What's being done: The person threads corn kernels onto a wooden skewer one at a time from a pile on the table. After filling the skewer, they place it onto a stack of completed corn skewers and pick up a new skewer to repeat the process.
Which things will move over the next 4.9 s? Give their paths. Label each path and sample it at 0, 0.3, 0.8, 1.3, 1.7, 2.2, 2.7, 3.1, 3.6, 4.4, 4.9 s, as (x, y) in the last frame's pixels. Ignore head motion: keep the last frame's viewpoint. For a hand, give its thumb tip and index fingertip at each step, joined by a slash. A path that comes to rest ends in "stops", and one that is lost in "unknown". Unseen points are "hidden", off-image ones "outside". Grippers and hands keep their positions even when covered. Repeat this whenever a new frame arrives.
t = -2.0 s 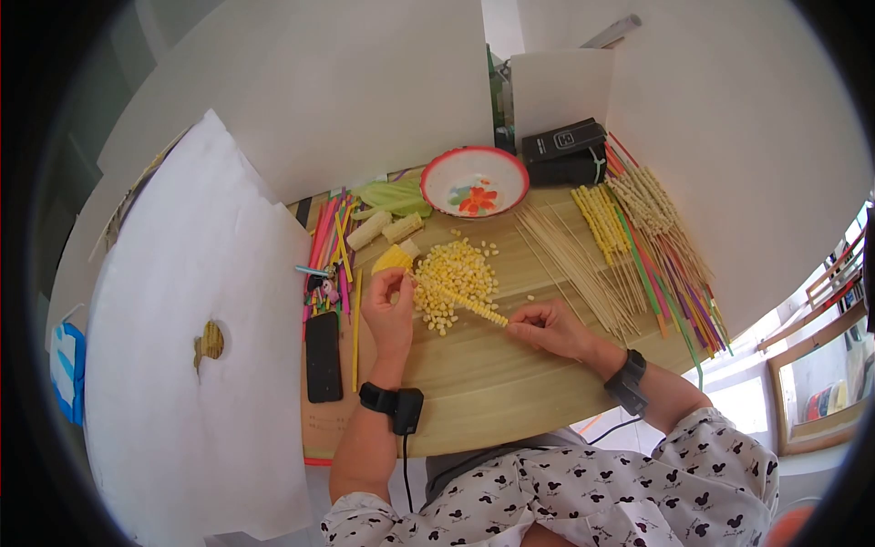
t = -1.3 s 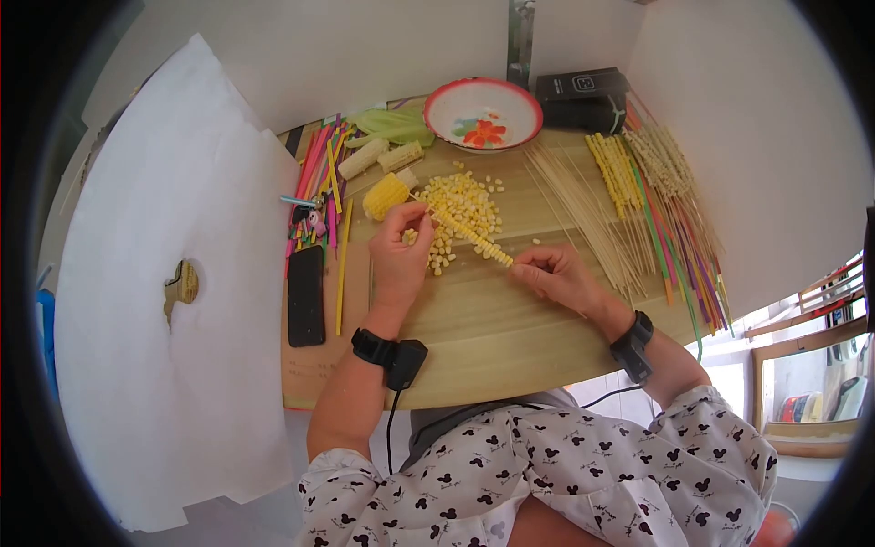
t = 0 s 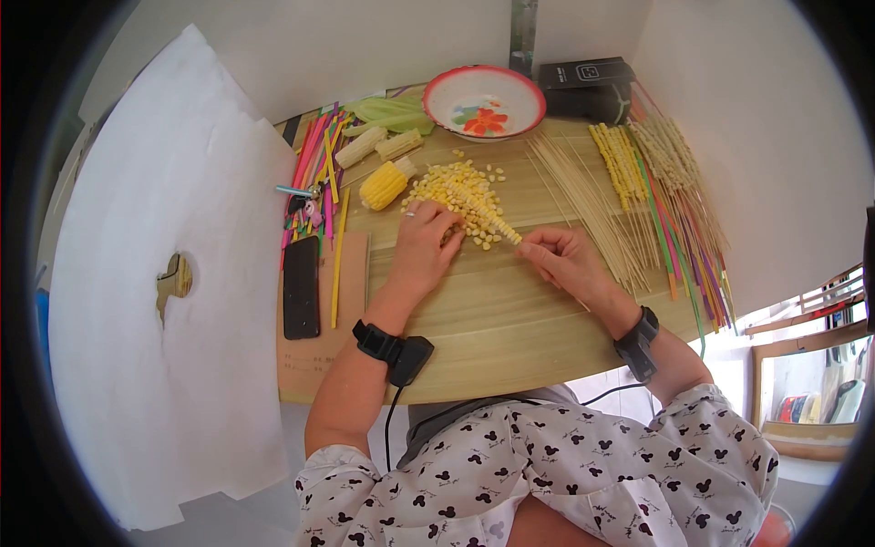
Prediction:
wooden skewer with corn kernels: (500, 224) (499, 225) (499, 225) (498, 226) (486, 232) (479, 239) stops
left hand: (458, 234)/(457, 224) (455, 235)/(452, 229) (453, 236)/(448, 230) (454, 233)/(451, 227) (392, 195)/(396, 185) unknown
right hand: (524, 247)/(521, 255) (523, 248)/(520, 256) (524, 248)/(522, 258) (523, 249)/(522, 259) (520, 257)/(517, 265) (517, 265)/(514, 271) stops

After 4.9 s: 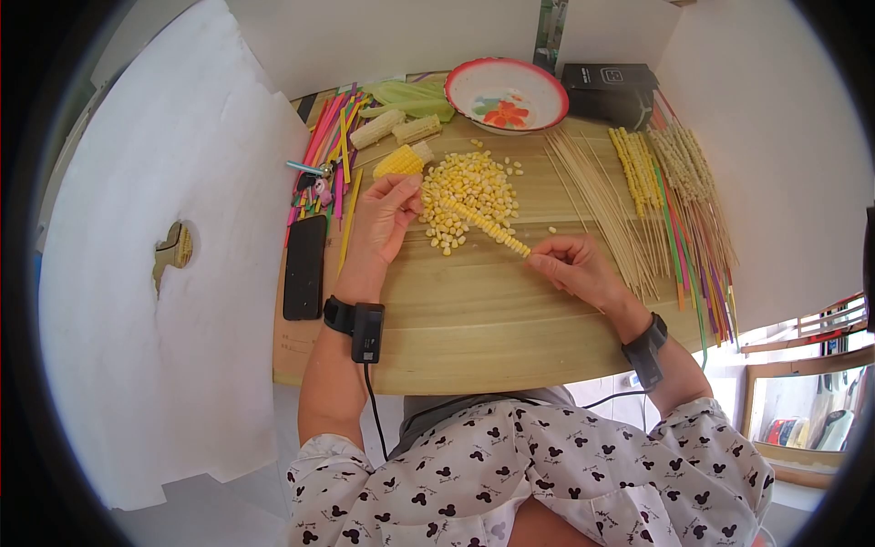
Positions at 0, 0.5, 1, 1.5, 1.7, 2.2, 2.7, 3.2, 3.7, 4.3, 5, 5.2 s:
wooden skewer with corn kernels: (498, 232) (498, 227) (500, 227) (498, 231) (498, 229) (503, 228) (514, 216) (517, 213) (518, 214) (503, 222) (491, 230) (490, 229)
left hand: (413, 181)/(412, 181) (402, 174)/(410, 173) (405, 175)/(411, 165) (405, 178)/(409, 175) (422, 187)/(423, 183) (428, 189)/(428, 184) (437, 187)/(441, 183) (461, 220)/(457, 212) (455, 217)/(453, 211) (413, 180)/(415, 172) stops
right hand: (533, 261)/(531, 267) (536, 257)/(531, 264) (539, 256)/(532, 264) (535, 259)/(531, 266) (535, 260)/(530, 265) (537, 257)/(531, 262) (542, 244)/(536, 251) (543, 244)/(538, 249) (541, 242)/(537, 248) (537, 252)/(534, 260) (527, 259)/(527, 267) (526, 258)/(527, 268)

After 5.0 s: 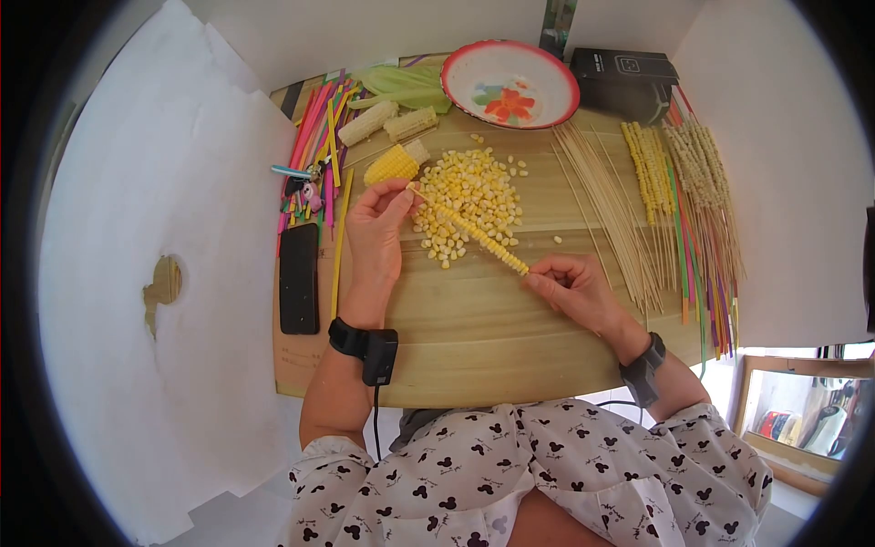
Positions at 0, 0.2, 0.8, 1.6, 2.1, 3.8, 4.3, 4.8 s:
wooden skewer with corn kernels: (494, 248) (493, 246) (493, 248) (495, 248) (498, 247) (514, 233) (506, 242) (499, 247)
left hand: (408, 194)/(405, 181) (407, 193)/(404, 180) (408, 193)/(404, 183) (414, 196)/(412, 186) (418, 197)/(416, 187) (448, 218)/(448, 208) (413, 194)/(412, 182) (410, 194)/(409, 180)

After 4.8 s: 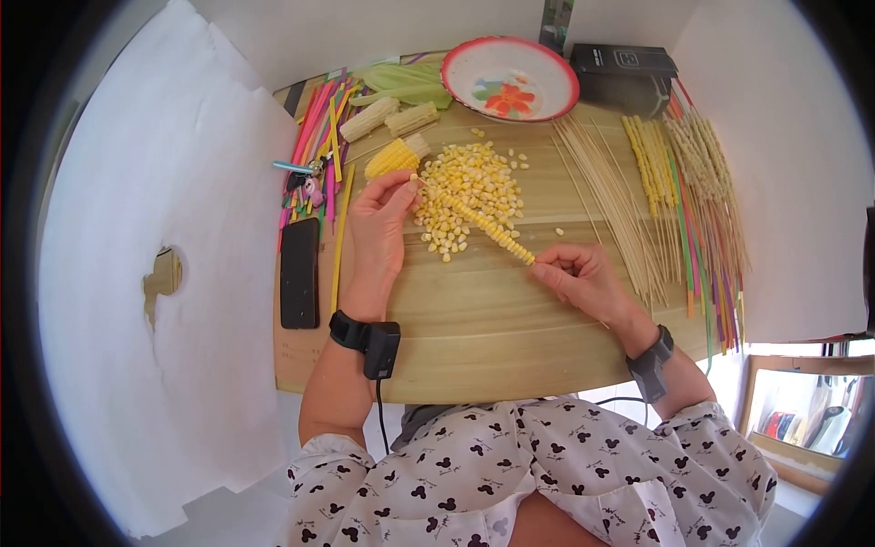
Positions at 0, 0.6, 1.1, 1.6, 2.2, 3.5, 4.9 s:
left hand: (411, 185)/(409, 172) (413, 187)/(410, 174) (412, 186)/(409, 174) (414, 190)/(413, 179) (415, 188)/(410, 180) (436, 201)/(435, 189) (417, 185)/(420, 178)

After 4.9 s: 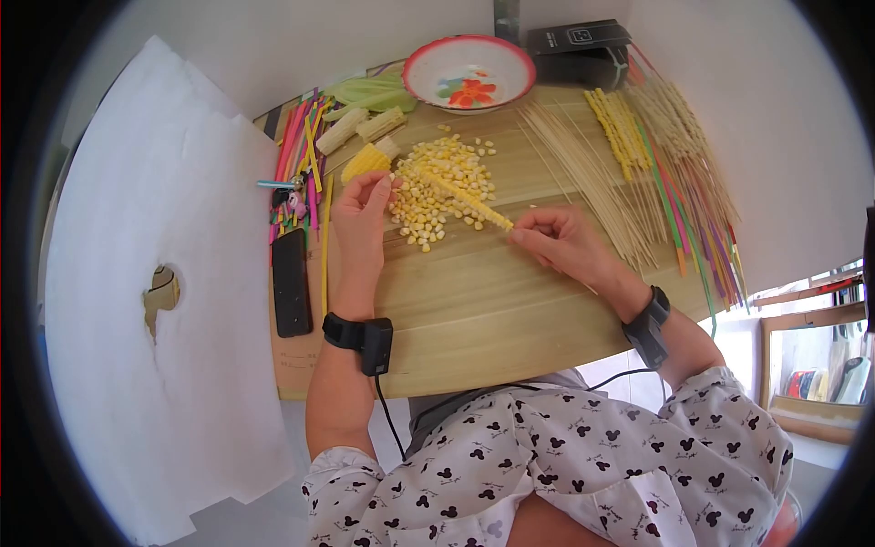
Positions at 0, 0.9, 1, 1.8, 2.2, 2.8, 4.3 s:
left hand: (387, 181)/(389, 174) (382, 183)/(380, 169) (383, 183)/(381, 168) (385, 186)/(384, 173) (382, 183)/(384, 169) (367, 177)/(374, 168) (387, 183)/(389, 181)

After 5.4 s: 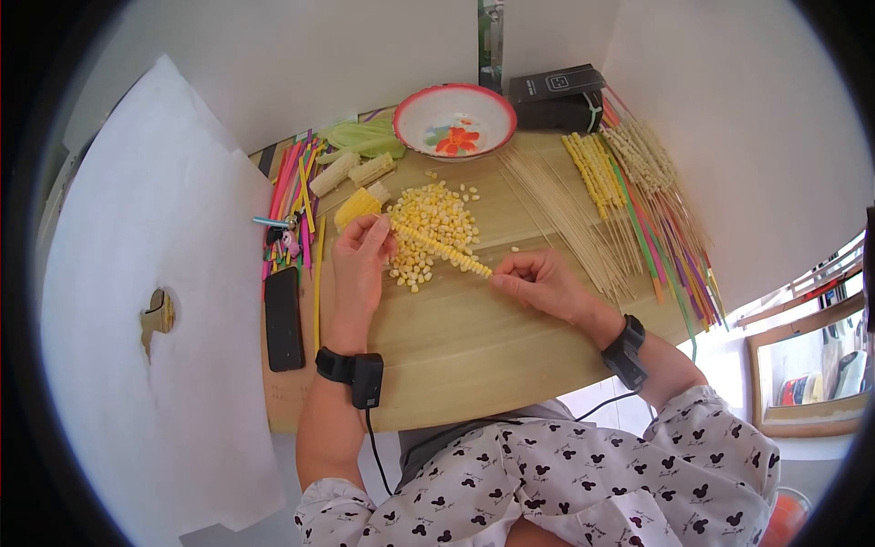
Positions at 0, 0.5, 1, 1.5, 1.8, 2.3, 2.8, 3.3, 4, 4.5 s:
wooden skewer with corn kernels: (462, 260) (473, 245) (472, 245) (471, 250) (466, 254) (458, 262) stops
left hand: (382, 220)/(384, 219) (409, 252)/(400, 244) (390, 236)/(389, 234) (401, 252)/(398, 247) (382, 229)/(384, 227) (370, 224)/(371, 211) (372, 224)/(371, 211) (372, 224)/(370, 213) (376, 227)/(375, 214) (385, 230)/(384, 214)

